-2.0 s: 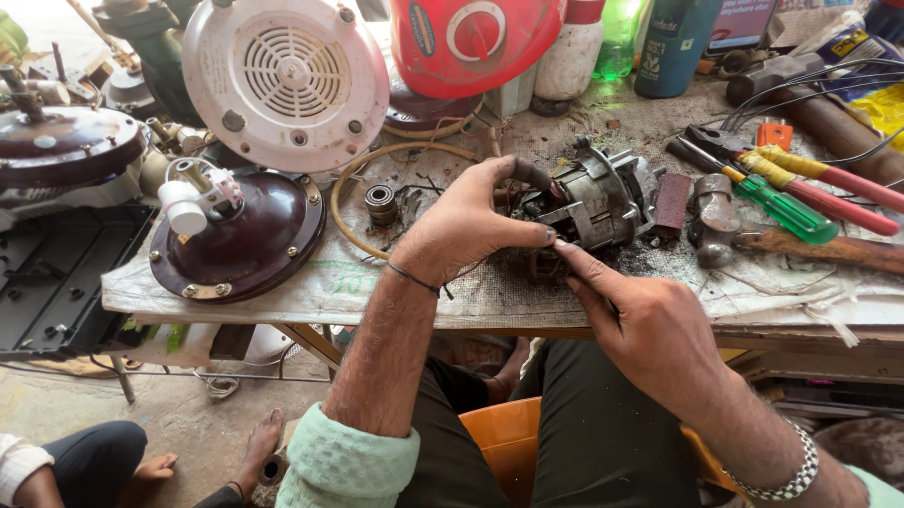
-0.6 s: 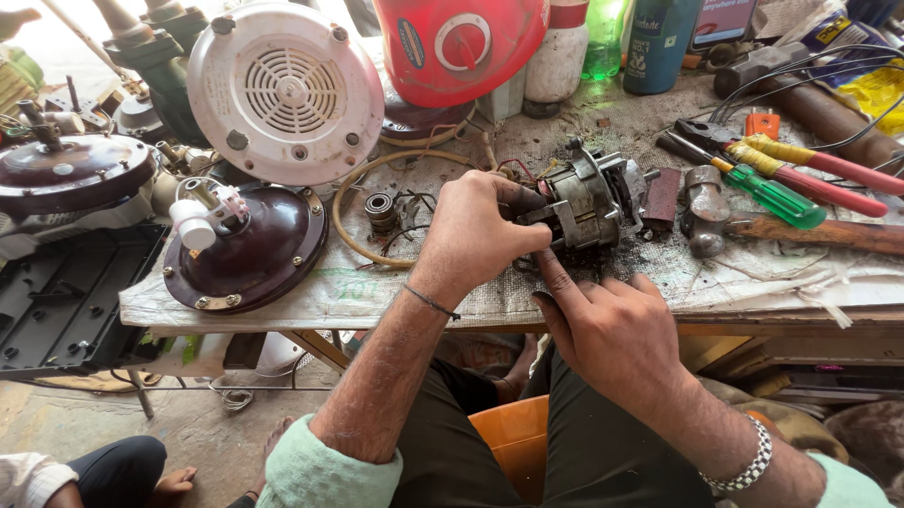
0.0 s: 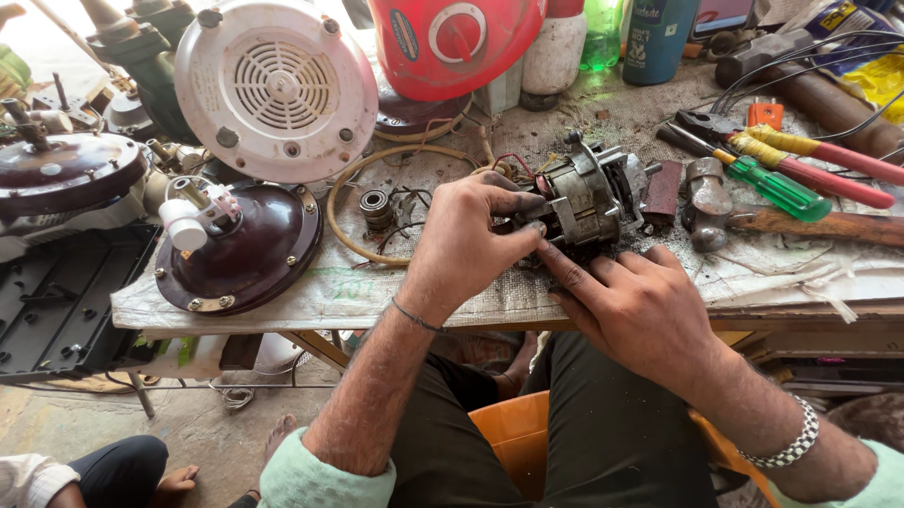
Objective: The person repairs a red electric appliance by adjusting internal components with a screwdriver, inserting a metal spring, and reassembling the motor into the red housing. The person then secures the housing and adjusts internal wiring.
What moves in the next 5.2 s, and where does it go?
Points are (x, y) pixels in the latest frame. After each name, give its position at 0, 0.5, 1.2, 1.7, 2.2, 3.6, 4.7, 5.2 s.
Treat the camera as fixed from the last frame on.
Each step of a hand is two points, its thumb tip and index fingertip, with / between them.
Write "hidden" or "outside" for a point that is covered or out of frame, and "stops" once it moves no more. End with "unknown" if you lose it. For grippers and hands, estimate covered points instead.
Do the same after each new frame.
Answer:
metal electric motor: (582, 202) (587, 197) (586, 189) (590, 190) (582, 201) (610, 178) (612, 167) (614, 169)
small metal ball bearing: (376, 209) (376, 209) (376, 209) (376, 209) (376, 209) (376, 209) (364, 189) (374, 197)
left hand: (533, 232)/(539, 197) (540, 231)/(548, 196) (547, 230)/(553, 194) (547, 230)/(549, 199) (547, 259)/(517, 209) (382, 217)/(348, 173) (360, 215)/(355, 187) (376, 205)/(356, 158)
right hand: (560, 300)/(541, 241) (572, 291)/(567, 230) (578, 244)/(577, 213) (582, 247)/(583, 215) (612, 253)/(626, 147) (609, 239)/(657, 147) (610, 230)/(662, 139) (623, 236)/(663, 125)

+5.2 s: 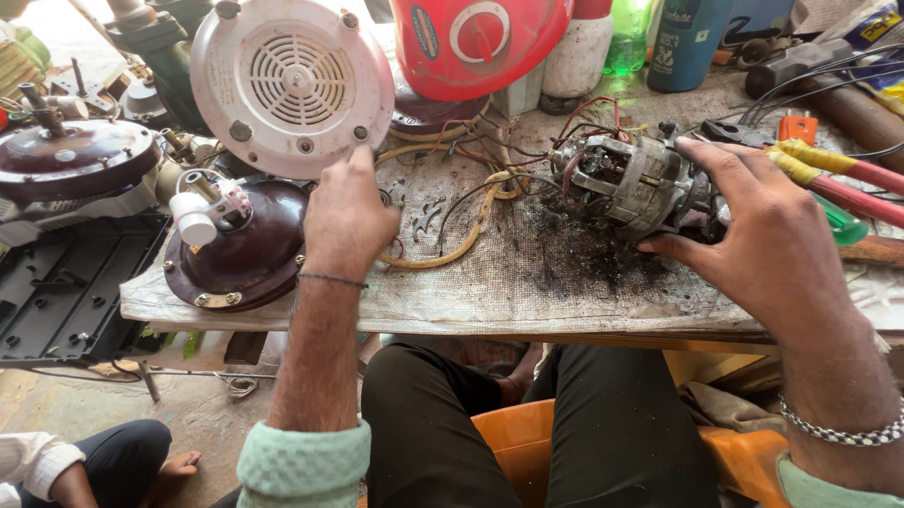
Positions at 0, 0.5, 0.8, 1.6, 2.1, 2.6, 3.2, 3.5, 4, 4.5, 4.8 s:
metal electric motor: (636, 183) (631, 195) (612, 197) (570, 219) (575, 218) (580, 217) (580, 218) (581, 217) (578, 216) (581, 215) (585, 220)
left hand: (387, 209)/(368, 160) (597, 247)/(628, 127) (589, 244)/(598, 151) (557, 287)/(541, 198) (556, 284)/(540, 196) (555, 286)/(542, 197) (556, 287)/(543, 198) (556, 289)/(544, 193) (556, 290)/(543, 191) (554, 290)/(543, 195) (516, 160)/(503, 83)
right hand: (641, 253)/(690, 140) (641, 255)/(670, 153) (658, 240)/(695, 145) (601, 264)/(659, 148) (591, 262)/(666, 137) (590, 259)/(676, 138) (594, 262)/(672, 140) (602, 259)/(671, 140) (592, 258)/(666, 145) (591, 264)/(630, 171) (595, 264)/(636, 177)

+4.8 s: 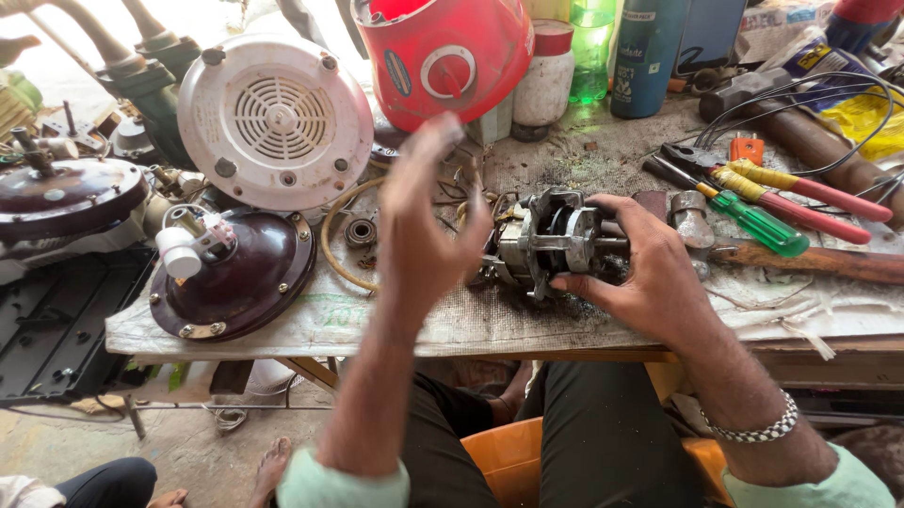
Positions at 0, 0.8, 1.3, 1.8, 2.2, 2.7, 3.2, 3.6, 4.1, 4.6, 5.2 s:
metal electric motor: (544, 243) (707, 150) (756, 141) (879, 97) outside (873, 138) (847, 156) (837, 161) (858, 165) (704, 86) (646, 48)
red mixer base housing with dial: (445, 59) (439, 2) (349, 30) (563, 213) (572, 238) (593, 242) stops
left hand: (474, 190)/(457, 122) outside (327, 125)/outside (518, 328)/(534, 200) (557, 314)/(578, 209) (646, 277)/(645, 10) (606, 141)/(612, 121) (614, 174)/(611, 101) (774, 163)/(896, 39) (671, 186)/(651, 37) (625, 153)/outside
right hand: (555, 283)/(588, 201) (746, 180)/(745, 156) (799, 168)/(800, 148) outside outside outside outside outside outside (730, 186)/outside (680, 48)/(689, 6)

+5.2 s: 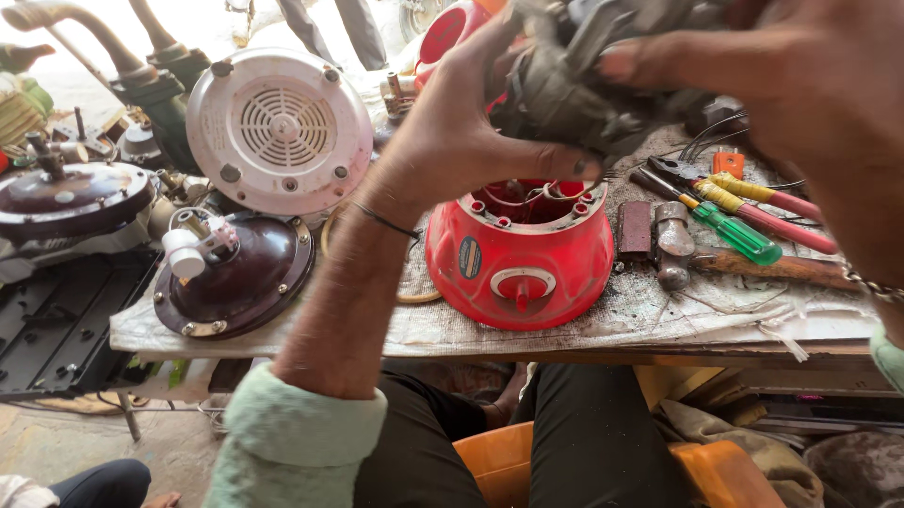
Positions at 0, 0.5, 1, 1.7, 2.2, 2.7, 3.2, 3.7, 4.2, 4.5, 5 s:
metal electric motor: (600, 78) (648, 71) (600, 101) (540, 139) (527, 154) (525, 149) (513, 143) (492, 111) (481, 129) (482, 127) (490, 133)
red mixer base housing with dial: (520, 247) (520, 247) (533, 252) (525, 253) (521, 253) (519, 252) (521, 240) (498, 199) (478, 193) (479, 192) (485, 192)
left hand: (582, 168)/(562, 24) (494, 187)/(481, 80) (572, 218)/(449, 120) (580, 223)/(459, 142) (564, 240)/(428, 169) (549, 244)/(473, 182) (544, 239)/(467, 177) (532, 215)/(445, 156) (516, 212)/(436, 150) (520, 214)/(436, 152) (521, 220)/(441, 161)
right hand: (629, 79)/(638, 42) (706, 42)/(683, 37) unknown

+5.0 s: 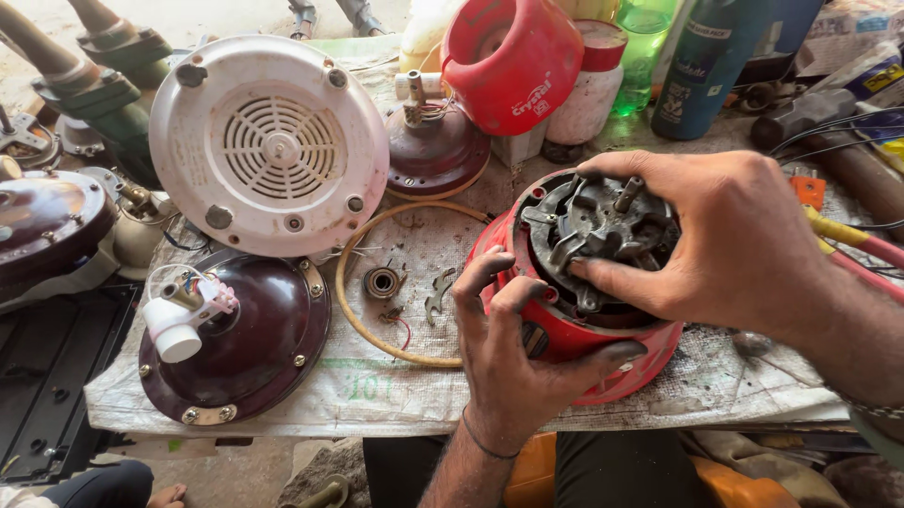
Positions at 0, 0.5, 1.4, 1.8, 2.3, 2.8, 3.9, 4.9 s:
metal electric motor: (602, 244) (604, 243) (628, 224) (658, 216) (661, 211) (672, 206) (676, 210) (650, 217)
red mixer base housing with dial: (579, 302) (586, 297) (614, 277) (651, 273) (662, 268) (670, 264) (665, 270) (634, 267)
left hand: (637, 357)/(535, 280) (639, 359)/(536, 278) (636, 305)/(548, 208) (684, 277)/(632, 156) (689, 260)/(634, 159) (701, 276)/(635, 160) (699, 278)/(619, 172) (636, 336)/(521, 154)
right hand: (589, 266)/(583, 170) (590, 273)/(588, 173) (752, 194)/(736, 141) (752, 303)/(749, 242) (723, 313)/(731, 242) (728, 309)/(729, 242) (729, 329)/(736, 250) (639, 278)/(653, 173)

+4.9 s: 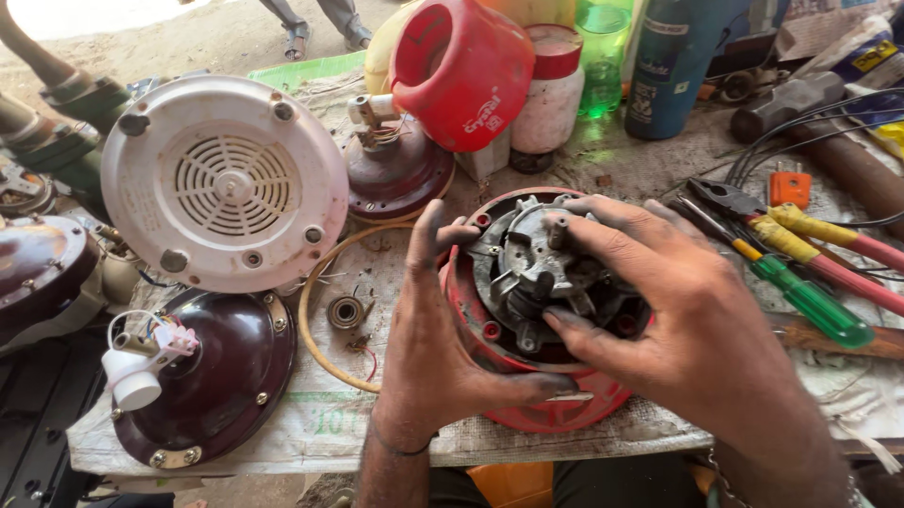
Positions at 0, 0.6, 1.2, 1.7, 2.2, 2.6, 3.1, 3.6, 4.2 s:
metal electric motor: (548, 271) (540, 281) (557, 283) (585, 278) (553, 281) stops
red mixer base housing with dial: (544, 319) (533, 331) (555, 335) (571, 332) (541, 333) (541, 333) (541, 333) (541, 333) (541, 365)
red mixer top cover: (463, 75) (463, 75) (463, 75) (463, 75) (463, 75) (459, 80) (528, 7) (622, 49) (585, 217)
left hand: (562, 384)/(429, 203) (570, 387)/(465, 236) (586, 344)/(523, 182) (593, 346)/(597, 232) (557, 364)/(401, 247) (369, 356)/(311, 319) (402, 336)/(347, 260) (452, 346)/(400, 259) (530, 388)/(431, 232)
right hand: (556, 327)/(565, 216) (558, 340)/(573, 224) (690, 296)/(678, 251) (675, 344)/(666, 272) (607, 172)/(577, 71) (506, 112)/(440, 60) (592, 73)/outside (766, 83)/(707, 16) (702, 276)/(669, 190)

